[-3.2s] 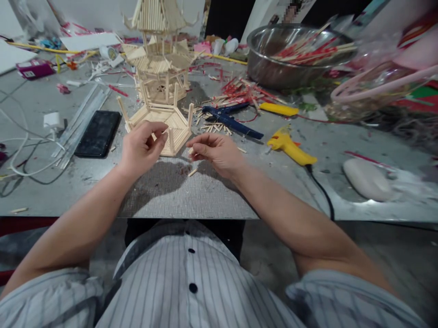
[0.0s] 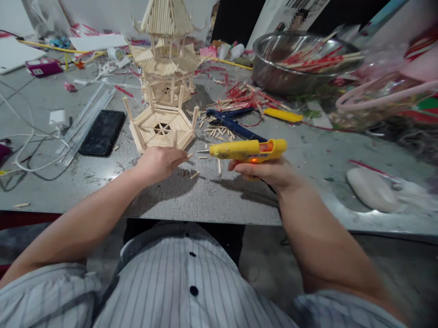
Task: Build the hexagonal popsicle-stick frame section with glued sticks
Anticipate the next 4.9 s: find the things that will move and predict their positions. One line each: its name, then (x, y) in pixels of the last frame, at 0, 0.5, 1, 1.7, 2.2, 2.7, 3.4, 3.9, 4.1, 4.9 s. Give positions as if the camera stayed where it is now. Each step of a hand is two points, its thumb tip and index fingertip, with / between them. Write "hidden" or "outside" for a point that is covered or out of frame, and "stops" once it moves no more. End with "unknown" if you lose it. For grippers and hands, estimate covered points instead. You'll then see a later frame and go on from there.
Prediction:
yellow hot glue gun: (250, 150) (245, 153) (245, 153) (247, 152) (247, 153) (246, 153) (272, 137) (302, 134) (288, 140) (286, 152)
short wooden stick piece: (189, 156) (189, 157) (190, 157) (190, 156) (190, 156) (190, 156) (190, 156) (189, 153) (189, 150) (190, 147)
left hand: (184, 158)/(184, 162) (184, 161)/(182, 162) (185, 161)/(183, 162) (185, 160)/(184, 161) (184, 159)/(185, 161) (185, 159)/(185, 162) (185, 159)/(186, 161) (186, 156)/(184, 164) (189, 154)/(183, 164) (195, 154)/(187, 163)
right hand: (231, 169)/(234, 164) (225, 170)/(224, 161) (224, 170)/(222, 161) (226, 170)/(226, 163) (226, 170)/(224, 161) (225, 169)/(224, 161) (245, 149)/(252, 151) (280, 141)/(308, 143) (268, 149)/(293, 148) (189, 153)/(186, 154)

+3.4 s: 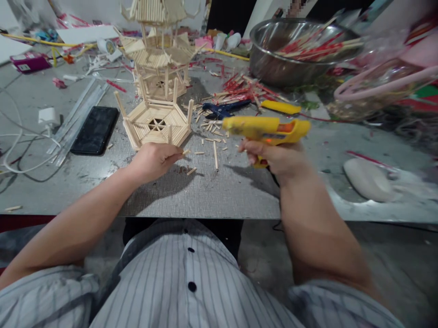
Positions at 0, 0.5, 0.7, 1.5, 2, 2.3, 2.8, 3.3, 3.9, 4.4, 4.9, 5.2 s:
yellow hot glue gun: (268, 129) (298, 126) (285, 132) (282, 145) stops
short wooden stick piece: (185, 152) (184, 149) (183, 146) (184, 143) (185, 148) (186, 150) (187, 154) (187, 154) (188, 149) (185, 147) (180, 145) (181, 141)
left hand: (180, 155)/(181, 158) (181, 152)/(179, 161) (183, 150)/(178, 161) (189, 150)/(182, 160) (193, 156)/(183, 168) (193, 157)/(185, 167) (196, 161)/(181, 168) (195, 158)/(177, 166) (191, 155)/(168, 166) (163, 131)/(158, 138) (165, 133)/(166, 128) (165, 134)/(167, 129)
right hand: (241, 143)/(248, 145) (276, 134)/(304, 135) (264, 142)/(289, 140) (183, 150)/(181, 150) (185, 156)/(186, 150) (187, 156)/(188, 151) (187, 160)/(189, 157) (189, 155)/(188, 154) (186, 150)/(188, 152) (180, 149)/(188, 148) (175, 148)/(185, 147) (179, 144)/(182, 143)

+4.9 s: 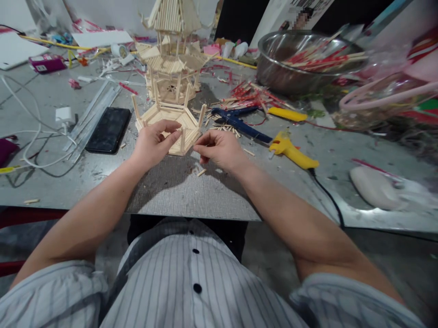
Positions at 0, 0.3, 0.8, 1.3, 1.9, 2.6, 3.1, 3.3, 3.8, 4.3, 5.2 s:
left hand: (179, 134)/(179, 129) (178, 135)/(180, 130) (179, 135)/(183, 123) (181, 135)/(186, 124) stops
right hand: (188, 148)/(197, 148) (191, 145)/(194, 144) (191, 146)/(187, 145) (192, 146)/(186, 146) stops

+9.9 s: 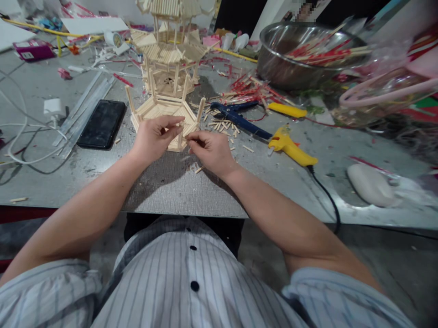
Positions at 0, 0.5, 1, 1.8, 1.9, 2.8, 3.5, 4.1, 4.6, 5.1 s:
long thin wooden stick: hidden hidden hidden hidden hidden hidden hidden hidden (243, 122) (246, 145)
left hand: (180, 129)/(184, 122) (180, 132)/(182, 117) (173, 125)/(177, 118) (172, 120)/(162, 137) (173, 122)/(165, 134) (172, 145)/(173, 138) (173, 149)/(171, 148) (172, 151)/(170, 150) (174, 150)/(166, 147) (165, 148)/(158, 147)
right hand: (190, 143)/(182, 144) (189, 143)/(183, 142) (192, 140)/(188, 140) (205, 162)/(202, 161) (201, 168)/(197, 167) (201, 160)/(200, 162) (227, 119)/(221, 122) (223, 120)/(217, 119) (242, 114)/(235, 111) (240, 141)/(232, 140)

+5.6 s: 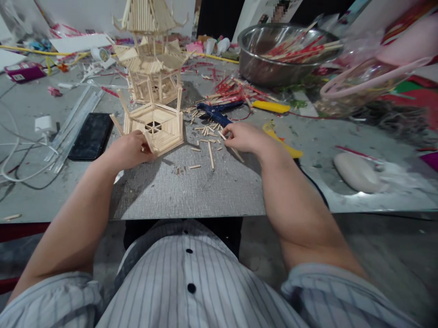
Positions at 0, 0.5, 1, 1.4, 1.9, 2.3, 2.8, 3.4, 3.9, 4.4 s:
long thin wooden stick: (231, 147) (193, 139) (180, 143) (177, 143) (177, 142) stops
left hand: (152, 156)/(147, 156) (160, 155)/(157, 153) (160, 157)/(161, 151) (165, 161)/(159, 154) (166, 158)/(160, 152) stops
right hand: (228, 142)/(221, 138) (196, 134)/(196, 135) (185, 139)/(183, 139) (182, 138)/(179, 138) (182, 137)/(180, 136) (183, 135)/(181, 135) (180, 135)/(177, 138) stops

